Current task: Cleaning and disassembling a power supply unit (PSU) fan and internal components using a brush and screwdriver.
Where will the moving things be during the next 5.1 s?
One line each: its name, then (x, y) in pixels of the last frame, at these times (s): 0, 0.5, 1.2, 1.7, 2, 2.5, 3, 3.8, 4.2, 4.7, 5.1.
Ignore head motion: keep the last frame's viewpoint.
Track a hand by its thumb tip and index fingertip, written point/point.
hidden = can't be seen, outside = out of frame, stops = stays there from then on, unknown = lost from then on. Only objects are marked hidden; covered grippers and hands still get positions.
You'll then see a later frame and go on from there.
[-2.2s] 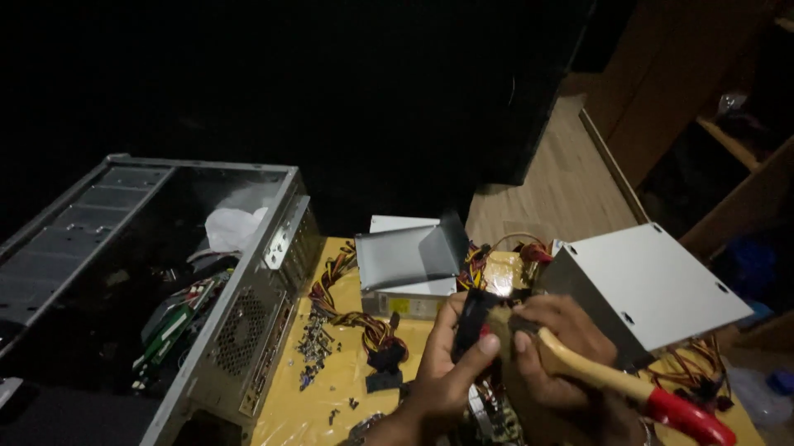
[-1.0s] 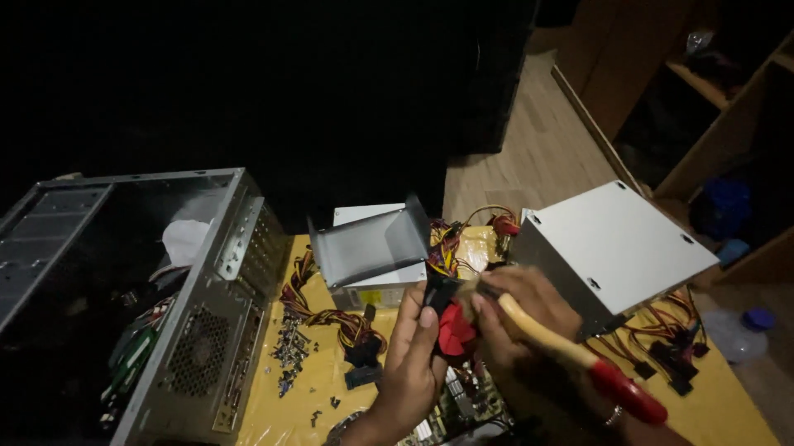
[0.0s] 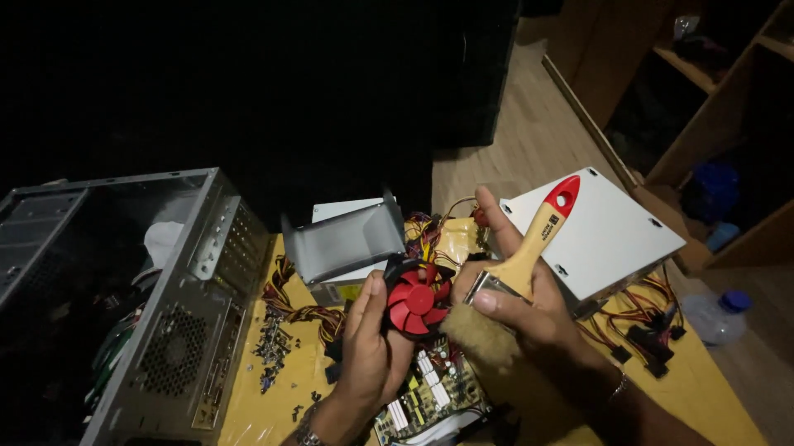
wooden paintbrush with red-tipped handle: (515, 273) (511, 275) (496, 331) (529, 329) (488, 349) (494, 339) (495, 324) (501, 323) (509, 323) (496, 337) (504, 307)
black cooling fan with red blades: (419, 299) (416, 299) (413, 304) (411, 297) (410, 300) (411, 282) (415, 272) (418, 272) (417, 272) (412, 276) (411, 278)
left hand: (380, 279)/(412, 269) (376, 281)/(407, 271) (390, 292)/(408, 278) (380, 279)/(406, 266) (386, 285)/(408, 273) (409, 303)/(410, 264) (400, 291)/(414, 263) (412, 300)/(411, 276) (412, 297)/(417, 267) (406, 296)/(413, 273) (412, 304)/(417, 267)
right hand: (484, 303)/(480, 195) (467, 310)/(466, 211) (424, 305)/(431, 301) (451, 290)/(462, 298) (429, 315)/(432, 306) (432, 302)/(438, 287) (425, 307)/(427, 300) (426, 311)/(429, 298) (430, 304)/(432, 292) (427, 318)/(425, 312) (431, 308)/(425, 301)

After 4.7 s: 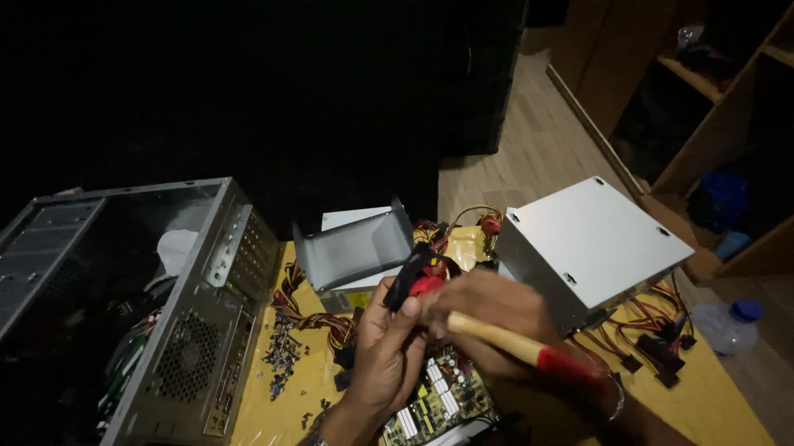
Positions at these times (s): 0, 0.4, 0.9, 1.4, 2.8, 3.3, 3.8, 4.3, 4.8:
wooden paintbrush with red-tipped handle: (509, 343) (516, 313) (537, 352) (470, 301) (466, 258) (469, 283) (471, 303) hidden hidden
black cooling fan with red blades: (423, 281) (422, 284) (444, 309) (435, 295) (392, 297) (409, 291) (436, 289) (444, 284) (459, 294)
left hand: (417, 301)/(424, 278) (423, 310)/(427, 273) (440, 317)/(447, 301) (434, 307)/(433, 296) (375, 293)/(364, 269) (387, 292)/(382, 279) (416, 297)/(409, 281) (418, 307)/(407, 285) (378, 386)/(389, 359)
right hand: (439, 324)/(437, 318) (443, 314)/(437, 306) (483, 309)/(496, 290) (471, 306)/(462, 274) (457, 283)/(466, 231) (484, 314)/(473, 245) (492, 328)/(498, 337) (490, 321)/(498, 326) (481, 343)/(491, 353)

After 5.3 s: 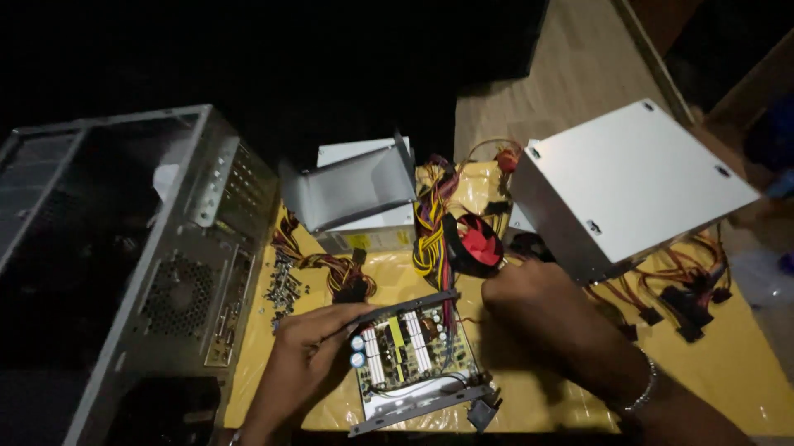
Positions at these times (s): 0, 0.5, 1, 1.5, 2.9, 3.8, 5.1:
screwdriver with green and black handle: hidden hidden hidden hidden (646, 348) (514, 338) (550, 356)
left hand: (349, 334)/(371, 307) (384, 409)/(357, 351) (384, 409)/(365, 346) (372, 407)/(364, 348) (374, 389)/(369, 336) (373, 388)/(366, 343) (355, 386)/(351, 325)
right hand: (501, 310)/(506, 303) (508, 347)/(492, 317) (513, 373)/(518, 371) (561, 390)/(556, 390) (723, 353)/(657, 310) (530, 364)/(515, 331) (589, 341)/(544, 331)

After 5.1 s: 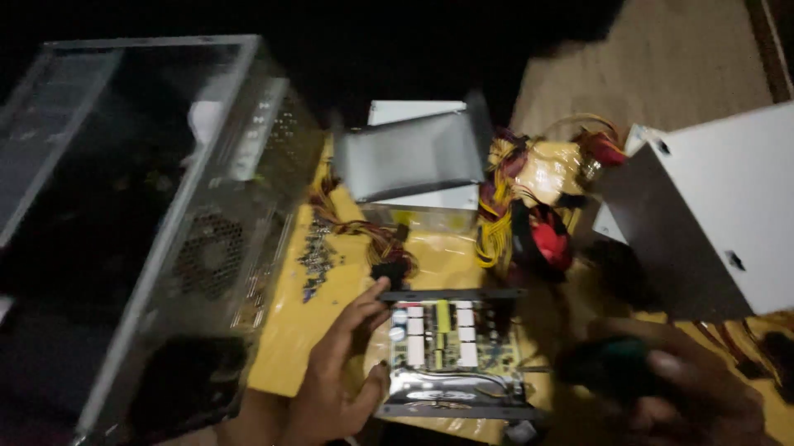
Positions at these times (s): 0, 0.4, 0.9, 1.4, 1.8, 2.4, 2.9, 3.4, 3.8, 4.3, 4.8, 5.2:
open power supply with exposed circuit board: (450, 349) (473, 346) stops
screwdriver with green and black handle: (602, 368) (619, 310) (590, 303) (584, 309) (565, 331) (611, 309) (593, 341) (567, 346) (549, 364) (544, 366) (570, 378) (582, 326)
left hand: (380, 373)/(383, 308) (363, 364)/(387, 337) (335, 315)/(335, 314) (321, 320)/(321, 313) (384, 325)/(379, 307) (525, 286)/(500, 278) (543, 287)/(526, 280) (545, 313)/(576, 280) (574, 365)/(614, 325) (566, 366)/(599, 335) (560, 365)/(618, 342) (524, 279)/(522, 268)
right hand: (657, 362)/(598, 338) (634, 325)/(668, 268) (610, 336)/(611, 280) (610, 281)/(559, 286) (553, 358)/(567, 310) (587, 347)/(656, 301) (563, 367)/(623, 332) (546, 366)/(588, 347) (559, 366)/(530, 332) (563, 366)/(595, 359) (566, 370)/(603, 332) (578, 366)/(572, 294)

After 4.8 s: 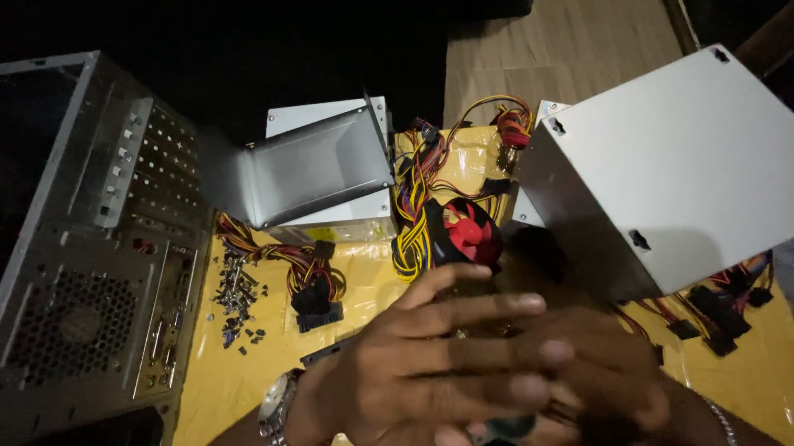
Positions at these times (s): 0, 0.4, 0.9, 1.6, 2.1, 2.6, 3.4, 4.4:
screwdriver with green and black handle: (502, 421) (507, 361) (504, 369) (506, 379) (510, 377) (505, 368) (504, 370) (504, 361)
left hand: (475, 430)/(538, 390) (440, 316)/(435, 305) (408, 321)/(417, 320) (447, 355)/(470, 340) (446, 358)/(479, 341) (450, 360)/(479, 339) (437, 375)/(454, 363) (454, 315)/(435, 303)
right hand: (501, 405)/(528, 367) (510, 404)/(489, 330) (513, 407)/(510, 340) (524, 406)/(504, 369) (523, 405)/(509, 359) (523, 406)/(508, 358) (525, 400)/(514, 349) (515, 395)/(513, 346)

